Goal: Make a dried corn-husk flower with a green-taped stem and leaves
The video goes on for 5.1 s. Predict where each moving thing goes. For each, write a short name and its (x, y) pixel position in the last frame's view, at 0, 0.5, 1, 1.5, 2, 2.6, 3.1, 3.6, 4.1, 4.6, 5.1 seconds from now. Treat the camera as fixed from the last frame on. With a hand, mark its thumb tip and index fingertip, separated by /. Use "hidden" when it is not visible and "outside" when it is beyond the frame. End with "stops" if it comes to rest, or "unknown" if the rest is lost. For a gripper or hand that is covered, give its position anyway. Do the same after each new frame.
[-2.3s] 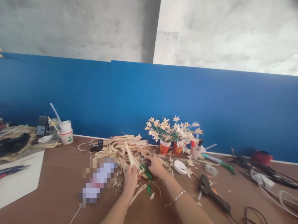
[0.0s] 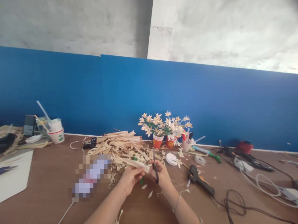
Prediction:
dried corn husk piece: (138, 164) (141, 159) (144, 160) (139, 161) (137, 156) (128, 154) (131, 156) stops
black scissors: (155, 169) (151, 175) (156, 168) (156, 167) (156, 167) (151, 180) stops
left hand: (145, 169)/(144, 167) (146, 166)/(145, 169) (150, 170)/(148, 173) (146, 166)/(145, 166) (144, 160)/(142, 161) (136, 156)/(134, 161) (138, 159)/(136, 165) (138, 159)/(136, 166) (139, 159)/(137, 166) (139, 159)/(137, 163) (138, 159)/(137, 163)
right hand: (148, 169)/(150, 165) (142, 177)/(146, 168) (148, 171)/(150, 167) (148, 170)/(150, 166) (149, 169)/(151, 166) (145, 185)/(147, 183) (143, 184)/(145, 182) (143, 182)/(145, 182) (142, 181)/(146, 183) stops

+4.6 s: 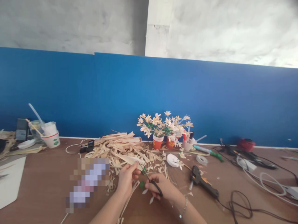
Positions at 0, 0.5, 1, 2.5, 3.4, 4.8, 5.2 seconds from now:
black scissors: (152, 182) (152, 182) (152, 182) (153, 183) (153, 184) (154, 188) (152, 187)
right hand: (143, 185)/(148, 188) (145, 186)/(148, 189) (146, 188)/(148, 190) (148, 191)/(150, 193) (149, 192)/(151, 194) (151, 197)/(153, 200) (149, 196)/(150, 197)

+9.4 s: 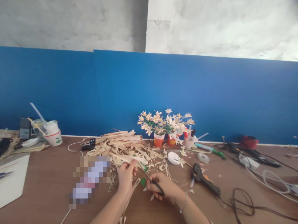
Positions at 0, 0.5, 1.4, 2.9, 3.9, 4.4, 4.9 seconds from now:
dried corn husk piece: (129, 159) (129, 160) (125, 158) (126, 162) (127, 165) (129, 163) (125, 160)
black scissors: (152, 181) (151, 180) (160, 170) hidden (146, 181) (146, 179) (156, 171)
left hand: (135, 160)/(135, 166) (136, 160)/(135, 167) (130, 158)/(129, 157) (134, 158)/(132, 165) (136, 160)/(135, 170) (136, 159)/(134, 167) (132, 156)/(131, 159)
right hand: (146, 187)/(148, 188) (144, 186)/(147, 186) (155, 174)/(156, 174) unknown

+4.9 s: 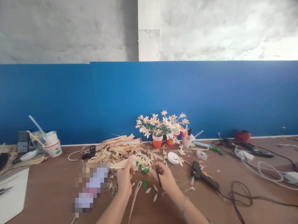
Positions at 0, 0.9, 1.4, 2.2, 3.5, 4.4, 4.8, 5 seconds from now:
dried corn husk piece: (126, 164) (134, 166) (141, 166) (132, 163) stops
black scissors: (157, 172) (151, 178) (160, 169) (151, 181) (151, 180) (152, 183) stops
left hand: (132, 160)/(132, 162) (138, 161)/(139, 171) (147, 167)/(147, 170) (136, 160)/(135, 167) (135, 158)/(134, 164) (136, 159)/(135, 165) stops
right hand: (148, 171)/(151, 171) (143, 174)/(147, 178) (150, 171)/(153, 167) (142, 182)/(144, 186) (143, 183)/(147, 189) (146, 188)/(149, 193) (148, 190)/(150, 194) (149, 192)/(151, 195)

